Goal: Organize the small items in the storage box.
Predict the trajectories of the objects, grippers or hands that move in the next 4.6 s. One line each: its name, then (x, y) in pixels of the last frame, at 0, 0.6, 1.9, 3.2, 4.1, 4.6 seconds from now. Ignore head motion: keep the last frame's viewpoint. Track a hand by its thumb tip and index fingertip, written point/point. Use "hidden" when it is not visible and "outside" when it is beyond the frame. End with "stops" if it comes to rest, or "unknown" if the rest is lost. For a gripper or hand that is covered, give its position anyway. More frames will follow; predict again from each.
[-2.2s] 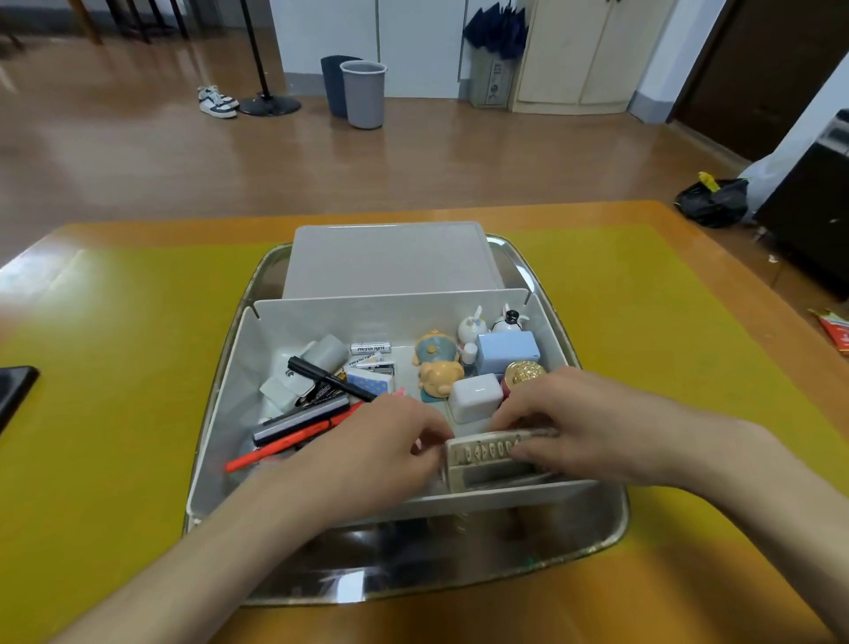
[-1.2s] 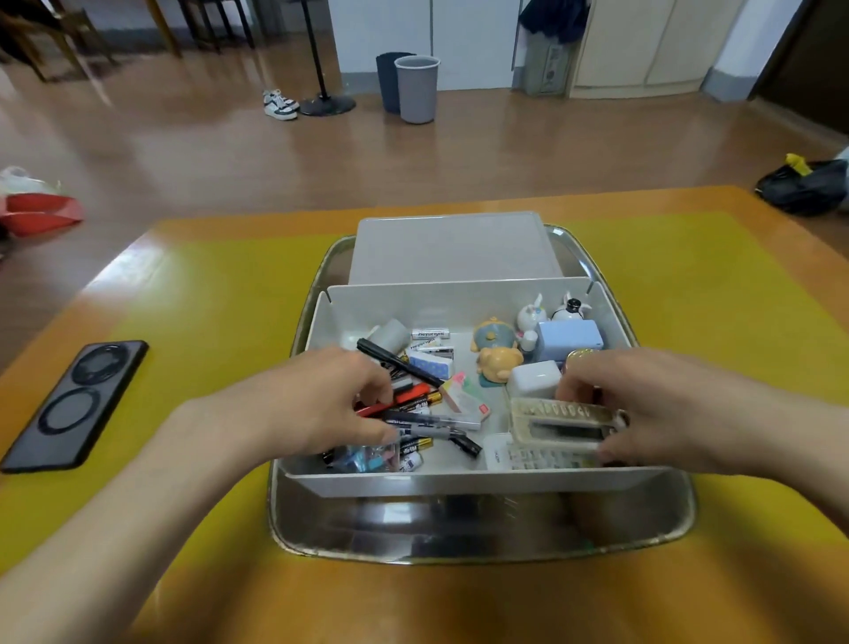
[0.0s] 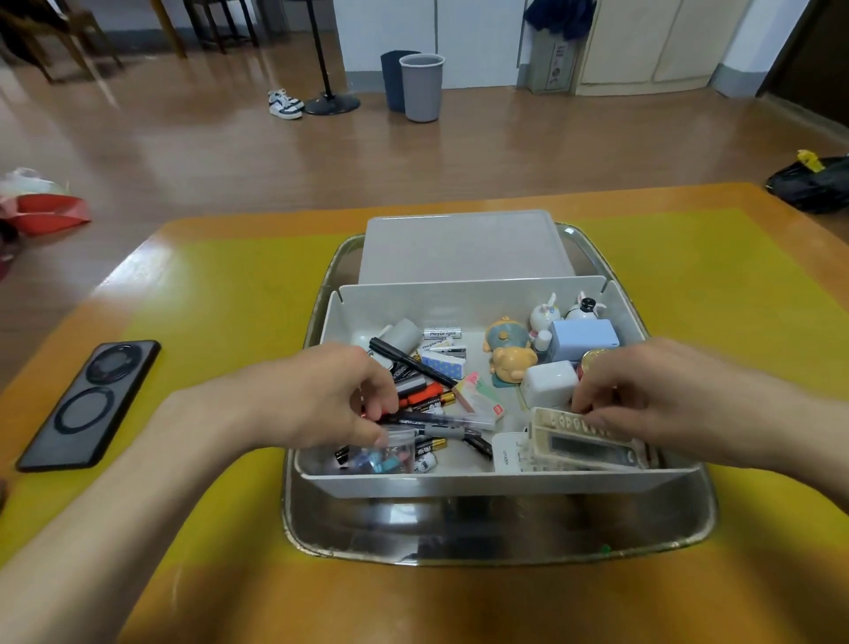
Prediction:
cream device with buttons and screen: (586, 442) (566, 442) (584, 419) (546, 393) (585, 387) (559, 409)
black and silver stapler: (411, 386) (411, 386) (616, 355) (606, 451) stops
bunch of black pens: (413, 364) (369, 362) (418, 349) stops
left hand: (394, 437)/(391, 418) (327, 326)/(327, 328) (554, 439)/(548, 409) (525, 425)/(544, 374) (505, 447)/(519, 417) (512, 414)/(521, 401)
right hand: (586, 414)/(581, 412) (419, 367)/(407, 365) (640, 348)/(627, 355) (626, 389)/(620, 389) (595, 389)/(597, 378) (577, 405)/(566, 395)

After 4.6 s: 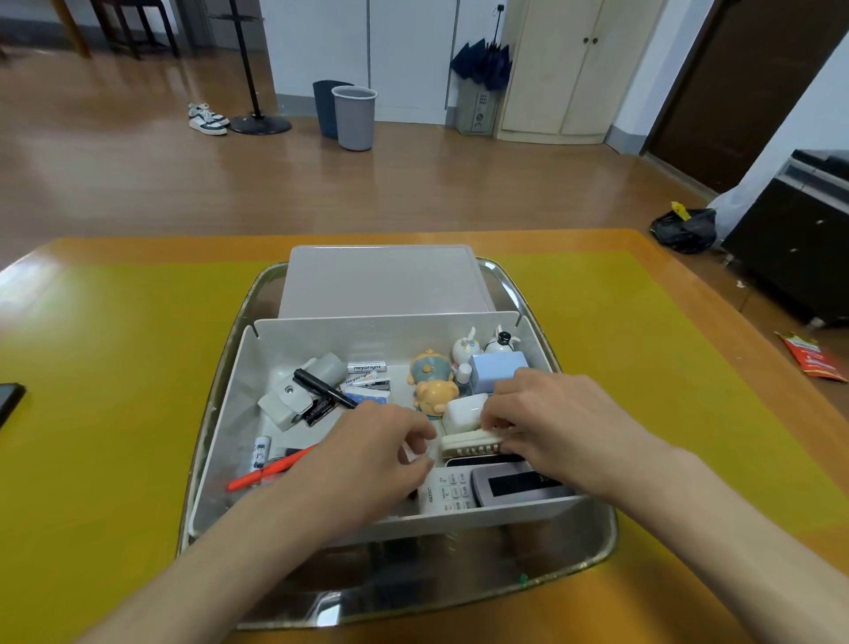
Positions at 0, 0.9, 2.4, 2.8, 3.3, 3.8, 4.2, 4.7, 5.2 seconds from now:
cream device with buttons and screen: (480, 442) (485, 441) (467, 461) (475, 484) (505, 467) (515, 465) (513, 468) (484, 468) (481, 470)
black and silver stapler: (521, 483) (523, 465) (503, 429) (486, 443) (474, 441) hidden hidden hidden hidden
left hand: (435, 451)/(444, 436) (450, 490)/(437, 477) (407, 465)/(398, 469) (424, 494)/(413, 492) (460, 464)/(459, 472) (467, 433)/(473, 445) (377, 401)/(365, 419) (338, 451)/(327, 446) (341, 461)/(323, 456)
right hand: (496, 437)/(487, 428) (532, 481)/(541, 444) (514, 433)/(513, 415) (503, 441)/(505, 432) (518, 390)/(521, 408) (523, 494)/(509, 436) (529, 490)/(508, 440) (496, 480)/(482, 429) (506, 475)/(482, 425)

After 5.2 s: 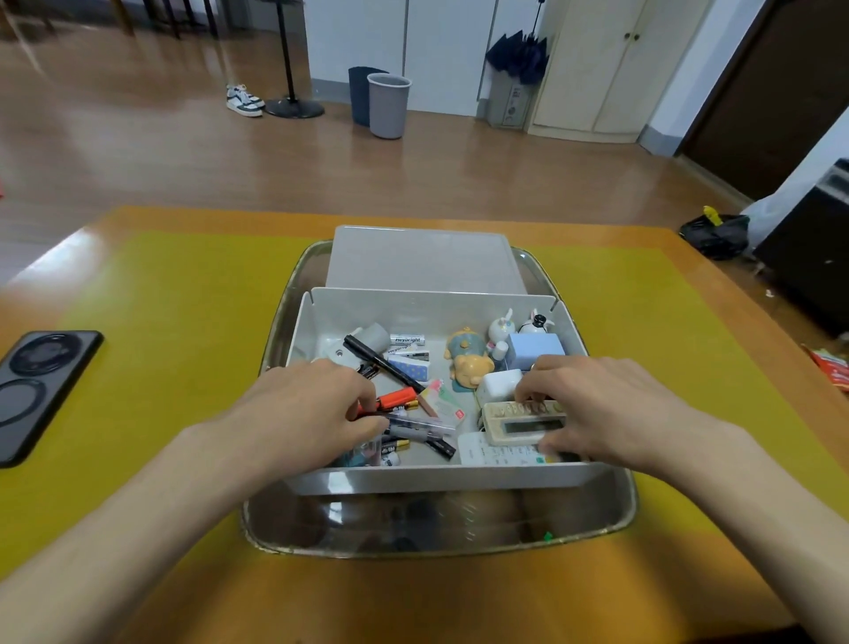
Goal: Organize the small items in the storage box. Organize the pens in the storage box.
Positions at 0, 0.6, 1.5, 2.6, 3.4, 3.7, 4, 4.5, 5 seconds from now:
white and gray clip gadget: (359, 347) (359, 347) (363, 339) (449, 358) (550, 437) stops
bunch of black pens: (383, 364) (383, 364) (383, 364) (383, 364) (446, 403) (416, 348) (444, 353) (436, 317) (443, 322)
clear round tub of pins: (358, 454) (358, 454) (358, 454) (358, 454) (358, 454) (358, 454) (358, 454) (370, 430) (363, 333)
left hand: (392, 415)/(373, 411) (385, 453)/(362, 426) (353, 357)/(360, 356) (434, 381)/(438, 326) (422, 401)/(411, 402) (388, 349)/(385, 356) (414, 353)/(407, 356) (404, 446)/(355, 428) (377, 334)/(359, 311)
right hand: (539, 441)/(517, 396) (507, 396)/(513, 380) (440, 415)/(436, 409) (465, 387)/(445, 331) (589, 454)/(546, 416) (548, 398)/(543, 387) (447, 366)/(441, 337) (470, 334)/(448, 325) (447, 321)/(486, 344)

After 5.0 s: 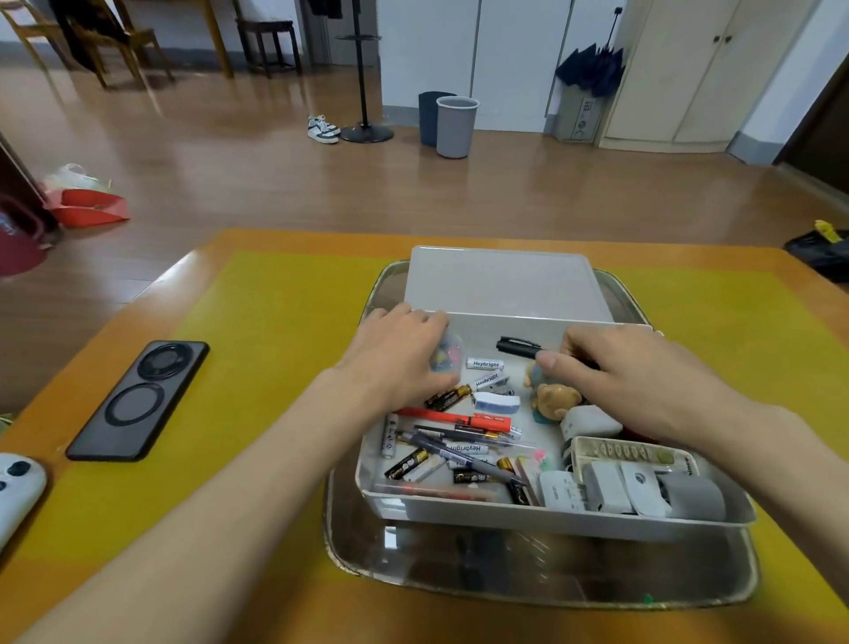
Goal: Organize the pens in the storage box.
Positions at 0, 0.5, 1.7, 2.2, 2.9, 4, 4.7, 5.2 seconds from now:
bunch of black pens: (533, 351) (481, 416) (527, 330) (469, 454) (457, 473) (546, 343) (501, 378) (431, 432)
clear round tub of pins: (444, 356) (427, 361) (421, 366) stops
bunch of red pen, clear pen and pencil: (455, 418) (455, 418) (455, 418) (455, 418) (455, 418) (491, 417) (410, 276) (394, 274)
handful of small batteries: (444, 461) (444, 461) (444, 461) (444, 461) (444, 461) (444, 461) (444, 461) (402, 466)
left hand: (461, 359)/(442, 334) (447, 356)/(444, 341) (468, 477)/(448, 476) (407, 323)/(423, 320) (426, 359)/(442, 366) (475, 421)/(472, 417) (424, 287)/(412, 306) (409, 292)/(383, 314)
right hand: (541, 351)/(581, 377) (465, 443)/(485, 424) (522, 345)/(557, 370) (454, 474)/(462, 471) (461, 499)/(445, 479) (527, 353)/(538, 366) (493, 394)/(484, 404) (436, 450)/(445, 455)

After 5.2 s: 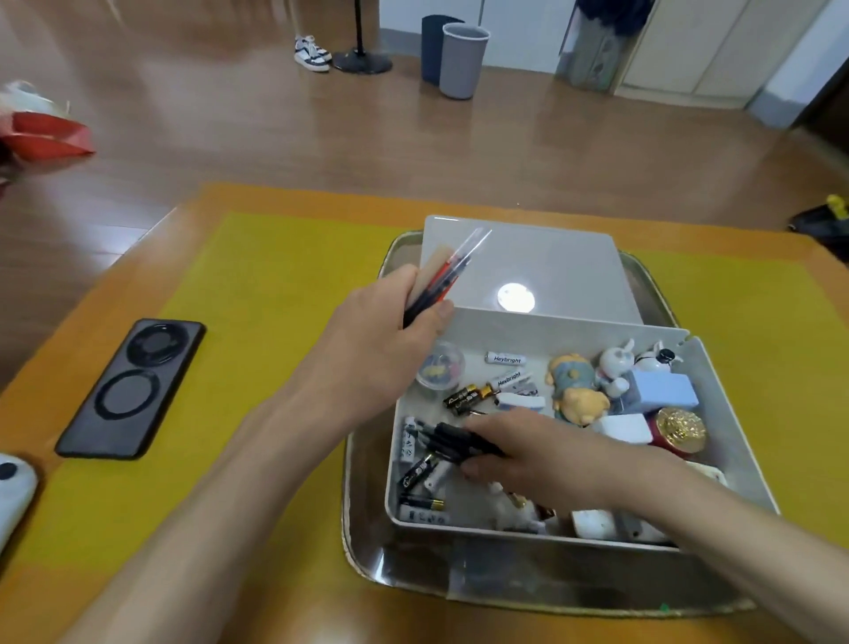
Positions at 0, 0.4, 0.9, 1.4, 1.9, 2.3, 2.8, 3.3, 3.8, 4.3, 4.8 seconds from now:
bunch of black pens: (458, 444) (491, 485) (437, 475) (492, 403) (615, 362) (593, 371) (569, 376) (550, 379) (539, 394) (492, 427) (431, 509)
bunch of red pen, clear pen and pencil: (435, 283) (445, 293) (417, 269) (440, 287) (530, 502) (512, 504) (514, 520) (505, 516) (505, 516) (505, 516) hidden
handful of small batteries: (427, 478) (459, 439) (460, 415) (448, 422) (502, 421) (502, 421) (502, 421) (496, 431) (475, 428) (498, 439) (498, 439)
left hand: (447, 299)/(416, 323) (454, 307)/(422, 328) (427, 285)/(398, 307) (450, 304)/(421, 324) (515, 516)/(504, 505) (496, 513)/(484, 508) (531, 480)/(527, 504) (438, 466)/(457, 465) (432, 413)/(434, 420) (399, 377)/(387, 371) (412, 386)/(388, 374)
right hand: (464, 463)/(473, 469) (508, 506)/(519, 508) (438, 491)/(428, 499) (475, 404)/(469, 417) (601, 359)/(580, 369) (585, 375)/(569, 388) (558, 381)/(549, 395) (548, 397)/(557, 414) (540, 415)/(555, 435) (487, 452)/(503, 463) (447, 499)/(418, 489)

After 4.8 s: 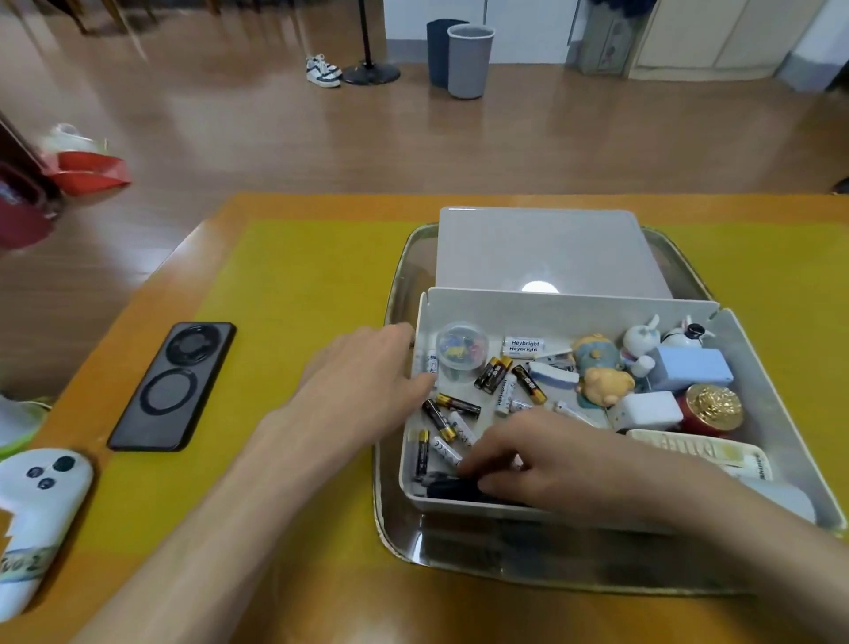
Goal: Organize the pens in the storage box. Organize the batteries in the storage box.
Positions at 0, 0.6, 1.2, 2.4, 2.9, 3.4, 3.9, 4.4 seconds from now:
bunch of black pens: (462, 490) (493, 474) stops
clear round tub of pins: (462, 348) (505, 355) (561, 364) (711, 406) (719, 401) (727, 395) hidden hidden
handful of small batteries: (471, 408) (471, 408) (471, 408) (471, 408) (522, 409) (516, 408) (514, 410) (509, 412)
blue and white eraser: (553, 376) (553, 376) (553, 376) (553, 376) (553, 376) (549, 372) (554, 385) (565, 396)
left hand: (434, 366)/(410, 357) (482, 368)/(496, 331) (603, 402)/(596, 302) (477, 409)/(493, 382) (465, 405)/(461, 386) (455, 383)/(452, 380) (461, 363)/(459, 365) (471, 372)/(472, 354)
right hand: (475, 476)/(447, 468) (572, 370)/(564, 375) (613, 326)/(612, 358) (699, 419)/(683, 361) (564, 362)/(549, 358) (562, 368)/(553, 347) (560, 392)/(576, 380) (532, 334)/(527, 342)

